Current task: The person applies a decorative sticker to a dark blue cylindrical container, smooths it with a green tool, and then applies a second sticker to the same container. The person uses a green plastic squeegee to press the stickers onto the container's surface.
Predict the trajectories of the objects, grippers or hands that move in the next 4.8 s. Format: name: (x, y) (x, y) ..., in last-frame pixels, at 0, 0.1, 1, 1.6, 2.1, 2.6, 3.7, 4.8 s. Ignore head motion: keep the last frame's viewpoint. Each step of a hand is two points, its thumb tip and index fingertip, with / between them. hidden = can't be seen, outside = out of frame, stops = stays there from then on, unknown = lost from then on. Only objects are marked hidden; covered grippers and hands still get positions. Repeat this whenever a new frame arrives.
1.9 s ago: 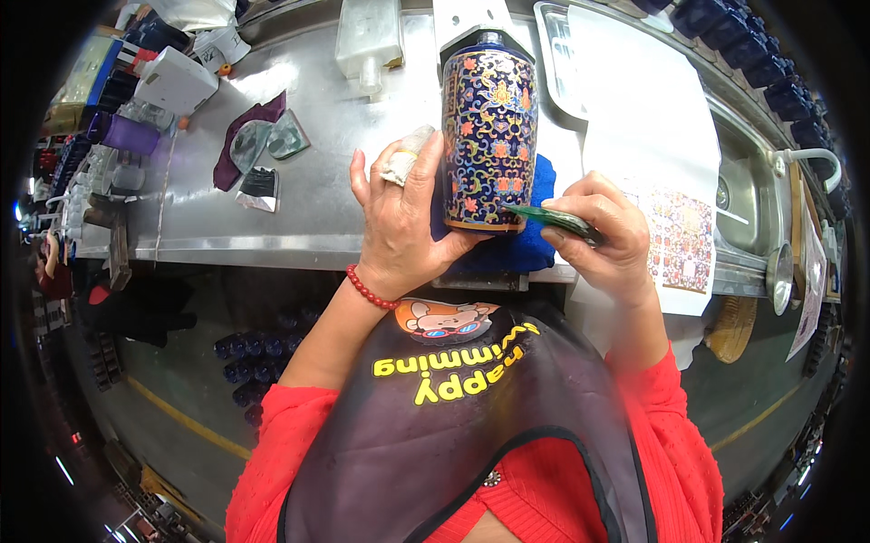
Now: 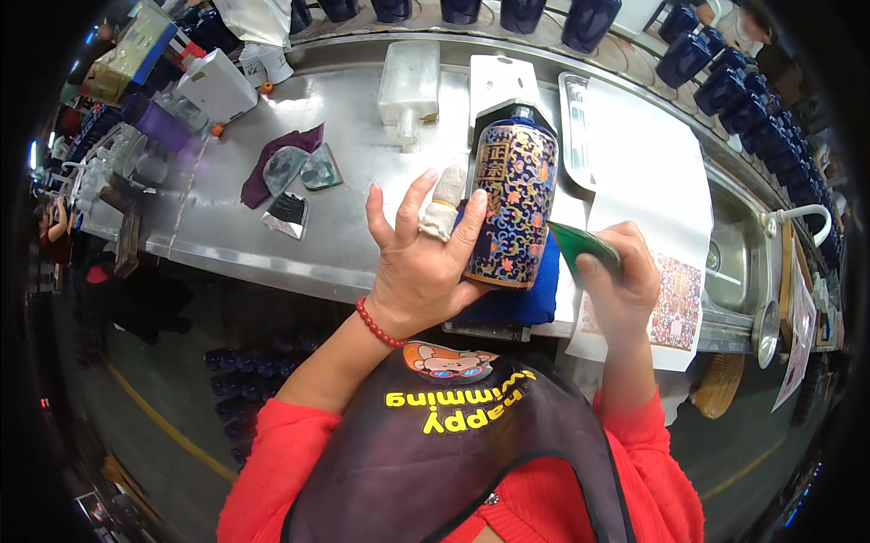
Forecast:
blue bottle with floral decoration: (513, 201) (513, 201) (512, 201) (476, 247) (267, 314) (232, 323) hidden hidden
left hand: (493, 276)/(477, 197) (493, 280)/(485, 203) (487, 92)/(513, 119) (420, 126)/(440, 116) (118, 304)/(130, 285) (227, 321)/(219, 322) (296, 327)/(282, 332) (325, 227)/(309, 175)
right hand: (568, 258)/(578, 238) (570, 258)/(581, 230) (517, 289)/(553, 225) (528, 289)/(549, 257) (389, 289)/(348, 226) (341, 270)/(296, 263) (323, 290)/(296, 280) outside

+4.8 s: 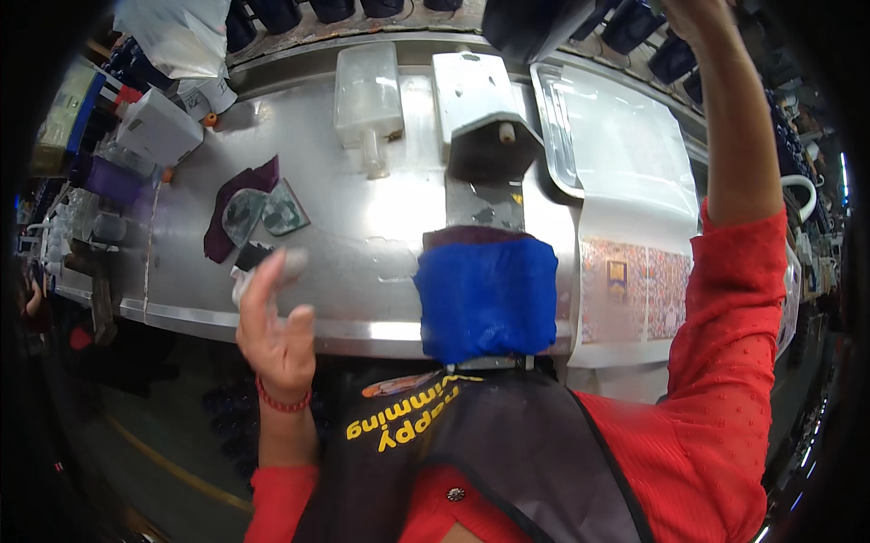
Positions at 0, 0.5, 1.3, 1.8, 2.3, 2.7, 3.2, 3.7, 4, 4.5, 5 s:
plain dark blue bottle: (533, 23) (470, 225) (505, 217) (518, 218) (510, 243) (528, 243) (514, 236) stops
bunch of floral decal sheets: hidden hidden hidden hidden hidden hidden (775, 278) (775, 278) (775, 278) (777, 248) (778, 265)
single large floral decal sheet: (785, 305) (785, 305) (785, 305) (785, 305) (785, 305) (785, 305) (789, 288) (788, 258) (789, 279) (808, 304) (808, 304)
left hand: (305, 311)/(275, 253) (476, 211)/(495, 213) (472, 147)/(516, 164) (467, 155)/(522, 166) (466, 248)/(456, 181) (432, 276)/(423, 220) (398, 296)/(347, 244) (293, 303)/(227, 279) (278, 306)/(220, 282) (293, 311)/(239, 291) (300, 317)/(228, 306)
right hand: outside (535, 163)/(523, 167) (518, 324)/(556, 234) (539, 302)/(574, 239) (512, 303)/(544, 256) (724, 352)/(733, 337) (766, 314)/(765, 310) (786, 295)/(789, 287) (778, 296)/(778, 296) (779, 248)/(780, 246) (772, 260)/(772, 275)

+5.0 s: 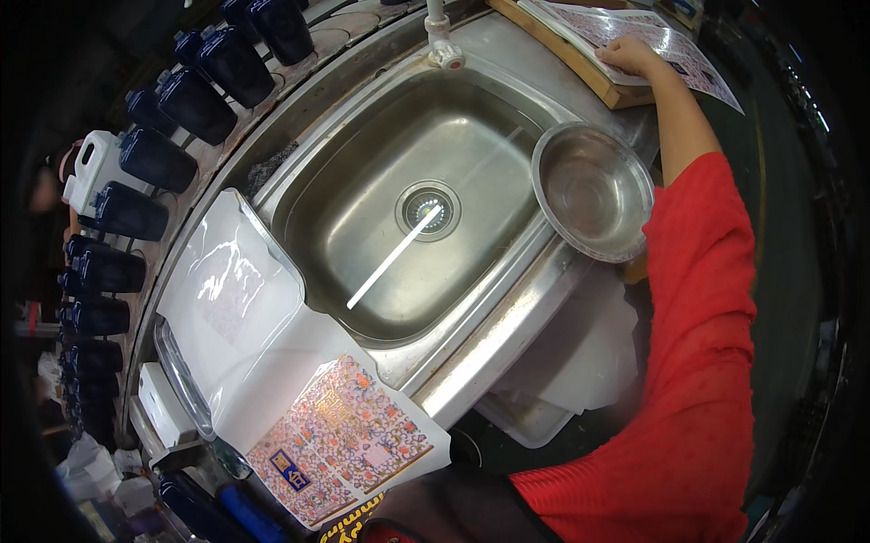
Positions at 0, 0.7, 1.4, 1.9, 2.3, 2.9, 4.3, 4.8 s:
bunch of floral decal sheets: (598, 48) (602, 42) (611, 38) (621, 6) (675, 32) (797, 181) outside (183, 521)
left hand: (251, 536)/outside (254, 538)/outside (255, 538)/(235, 542) (257, 533)/(237, 537) outside (774, 201)/(729, 180) outside (208, 535)/(198, 526)
right hand: (589, 51)/(614, 64) (612, 37)/(608, 32) (626, 33)/(620, 27) (644, 31)/(632, 22) (732, 54)/(725, 38) (764, 247)/(779, 227) (237, 443)/(182, 367) (180, 504)/(167, 474)

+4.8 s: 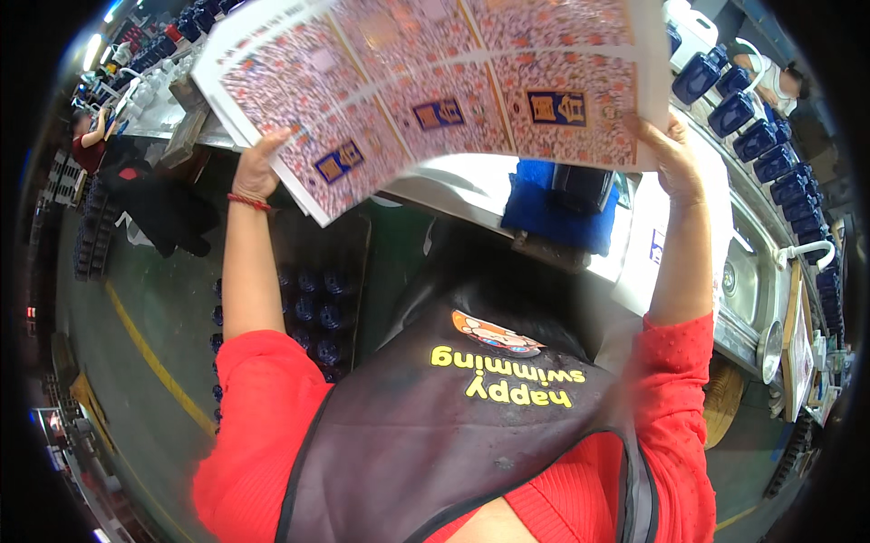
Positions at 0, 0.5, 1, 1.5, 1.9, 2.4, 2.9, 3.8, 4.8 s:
bunch of floral decal sheets: (428, 81) (389, 73) (370, 77) (352, 85) (346, 88) (352, 90) (352, 91) (364, 93) (360, 101)
left hand: (287, 140)/(291, 123) (255, 148)/(258, 136) (255, 158)/(256, 144) (237, 176)/(238, 160) (231, 173)/(229, 159) (222, 170)/(227, 156) (228, 172)/(224, 163) (228, 174)/(228, 163) (236, 166)/(245, 162)
right hand: (630, 115)/(622, 98) (577, 126)/(573, 114) (525, 131)/(523, 122) (530, 134)/(528, 131) (529, 137)/(527, 127) (529, 144)/(528, 133) (524, 142)/(523, 135) (539, 156)/(539, 143) (523, 141)/(521, 128)

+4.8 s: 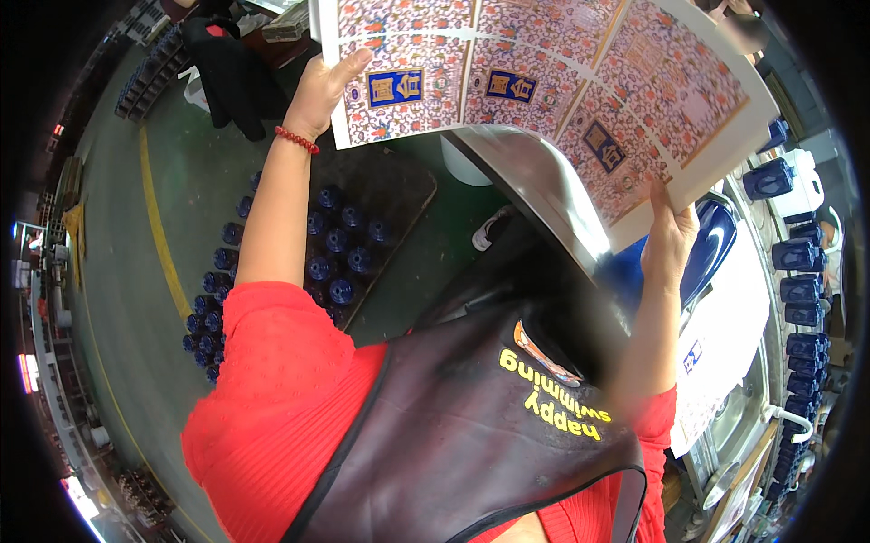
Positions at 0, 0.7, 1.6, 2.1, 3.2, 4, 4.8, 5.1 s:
green plastic squeegee: hidden hidden (647, 127) (647, 127) (647, 127) (647, 127) (647, 127) (615, 102)
plain dark blue bottle: (705, 247) (705, 247) (705, 247) (705, 247) (705, 247) (705, 247) (705, 247) (587, 51)
bunch of floral decal sheets: (530, 54) (629, 133) (567, 18) (709, 142) (737, 313) (717, 290) (731, 299) (731, 299)
left hand: (368, 53)/(377, 52) (637, 213)/(643, 149) (468, 6)/outside (654, 64)/(663, 63) (638, 98)/(647, 94) (573, 35)/(581, 31) (551, 64)/(562, 42) (542, 91)/(560, 48)
right hand: (655, 180)/(658, 166) (672, 162)/(647, 147) (583, 63)/(593, 35) (694, 189)/(695, 177) (741, 334)/(738, 338) (711, 312)/(706, 316) (639, 136)/(644, 118) (610, 135)/(618, 107)

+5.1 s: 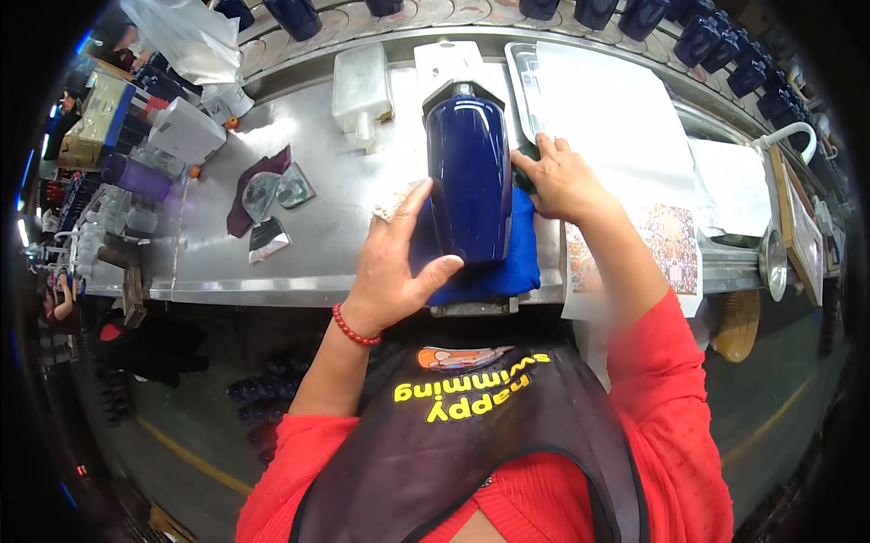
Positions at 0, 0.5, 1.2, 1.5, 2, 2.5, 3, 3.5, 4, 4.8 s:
green plastic squeegee: (523, 170) (525, 154) (693, 216) hidden hidden hidden hidden hidden hidden (696, 136)
plain dark blue bottle: (469, 176) (477, 181) (498, 189) (498, 189) (498, 189) (498, 189) (498, 189) (496, 182) (491, 185) (496, 134)
floral sticker with blue label: (586, 258) (586, 258) (586, 258) (586, 258) (614, 247) (637, 250) (603, 117) (616, 101) (636, 119) (559, 262)
left hand: (460, 259)/(427, 181) (477, 256)/(454, 173) (592, 234)/(583, 207) (581, 183)/(574, 187) (585, 196)/(565, 188) (617, 208)/(608, 202) (534, 124)/(514, 88) (505, 269)/(482, 168) (498, 271)/(486, 187) (511, 277)/(503, 244)
right hand: (534, 189)/(515, 150) (527, 178)/(517, 163) (674, 204)/(670, 178) (648, 219)/(634, 200) (656, 213)/(644, 182) (651, 212)/(653, 203) (612, 92)/(622, 94) (628, 67)/(637, 66) (643, 62)/(660, 64) (619, 222)/(658, 204)

